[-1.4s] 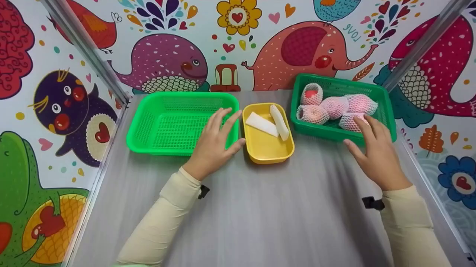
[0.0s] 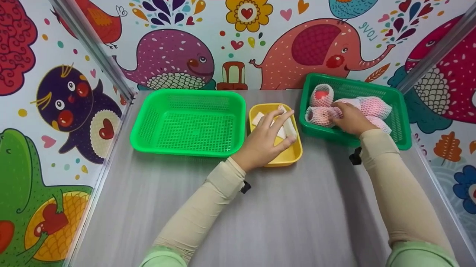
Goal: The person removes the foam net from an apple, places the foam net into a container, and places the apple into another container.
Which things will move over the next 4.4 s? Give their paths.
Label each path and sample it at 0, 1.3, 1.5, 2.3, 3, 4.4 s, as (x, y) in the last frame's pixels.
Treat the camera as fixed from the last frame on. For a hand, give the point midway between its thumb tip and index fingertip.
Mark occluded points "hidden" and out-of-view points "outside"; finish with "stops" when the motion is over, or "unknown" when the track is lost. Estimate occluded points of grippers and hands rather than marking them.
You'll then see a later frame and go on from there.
red-yellow apple: (321, 116) (319, 117) (321, 116) (333, 111) (321, 132) (287, 180)
white foam net: (320, 116) (317, 117) (319, 116) (332, 112) (321, 132) (286, 181)
left hand: (294, 128) (286, 131) (286, 131) (280, 130) (268, 153) (254, 186)
right hand: (328, 116) (319, 118) (321, 118) (329, 108) (318, 125) (287, 173)

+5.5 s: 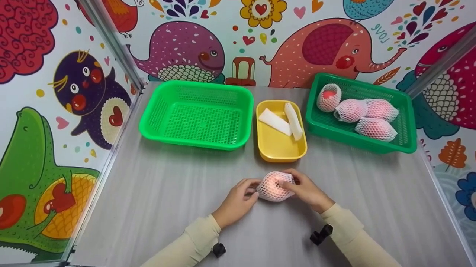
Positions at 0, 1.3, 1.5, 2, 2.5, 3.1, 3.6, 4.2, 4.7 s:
red-yellow apple: (275, 186) (273, 187) (273, 187) (268, 190) (267, 189) (265, 190) (266, 191) stops
left hand: (261, 190) (263, 191) (265, 192) (268, 191) (266, 191) (263, 191) (264, 192) (267, 193) (271, 194)
right hand: (278, 181) (277, 181) (276, 181) (274, 185) (272, 183) (273, 188) (280, 189) (286, 185) (290, 181)

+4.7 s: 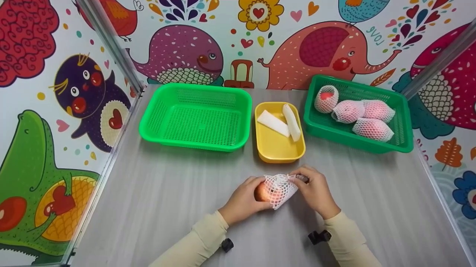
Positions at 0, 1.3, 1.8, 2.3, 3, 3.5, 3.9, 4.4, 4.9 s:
red-yellow apple: (268, 192) (266, 194) (267, 195) (267, 195) (267, 195) (266, 197) (261, 192) (247, 162) (215, 126)
white foam net: (280, 191) (280, 197) (283, 174) (289, 152) (283, 129) (274, 140) (270, 142) stops
left hand: (271, 195) (270, 197) (271, 196) (271, 197) (269, 198) (268, 200) (264, 194) (249, 165) (216, 129)
right hand: (288, 182) (278, 190) (285, 167) (298, 146) (293, 130) (278, 143) (276, 151) (275, 155) (275, 155)

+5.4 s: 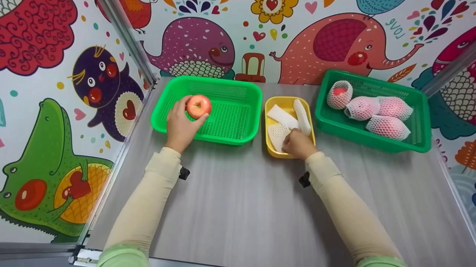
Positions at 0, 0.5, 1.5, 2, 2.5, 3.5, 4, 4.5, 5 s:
red-yellow apple: (199, 107) (194, 114) (194, 118) stops
left hand: (200, 109) (195, 115) (193, 116) (192, 116) (200, 97) (232, 146) (230, 157) (233, 168) (234, 165)
right hand: (283, 150) (283, 150) (288, 148) (301, 146) (321, 132) (388, 121) stops

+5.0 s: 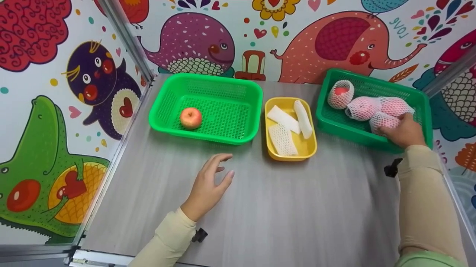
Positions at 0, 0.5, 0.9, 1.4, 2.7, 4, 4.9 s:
pink-red apple: (385, 123) (389, 111) (357, 114) (333, 128) (274, 182) (274, 187) (272, 189)
white foam net: (384, 123) (387, 111) (356, 114) (332, 128) (272, 182) (274, 187) (273, 189)
left hand: (233, 166) (247, 143) (256, 139) (252, 152) (254, 184) (262, 187) (261, 188)
right hand: (389, 125) (390, 110) (357, 114) (330, 130) (272, 188) (278, 186) (274, 191)

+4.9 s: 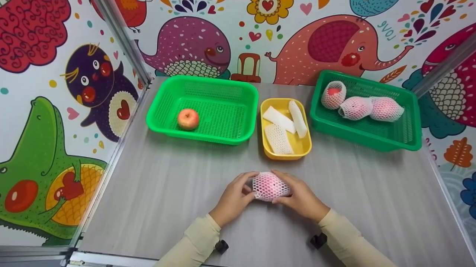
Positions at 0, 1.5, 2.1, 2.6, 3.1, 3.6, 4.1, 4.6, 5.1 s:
pink-red apple: (269, 186) (259, 190) (255, 186) (253, 190) (252, 194) (252, 197) (251, 192) (245, 169) (223, 124)
white foam net: (269, 186) (269, 189) (283, 176) (296, 144) (299, 119) (284, 123) (281, 128) stops
left hand: (257, 186) (260, 189) (257, 184) (258, 190) (258, 197) (259, 202) (257, 196) (250, 173) (228, 128)
right hand: (271, 188) (271, 191) (287, 175) (303, 144) (304, 121) (286, 132) (280, 145) stops

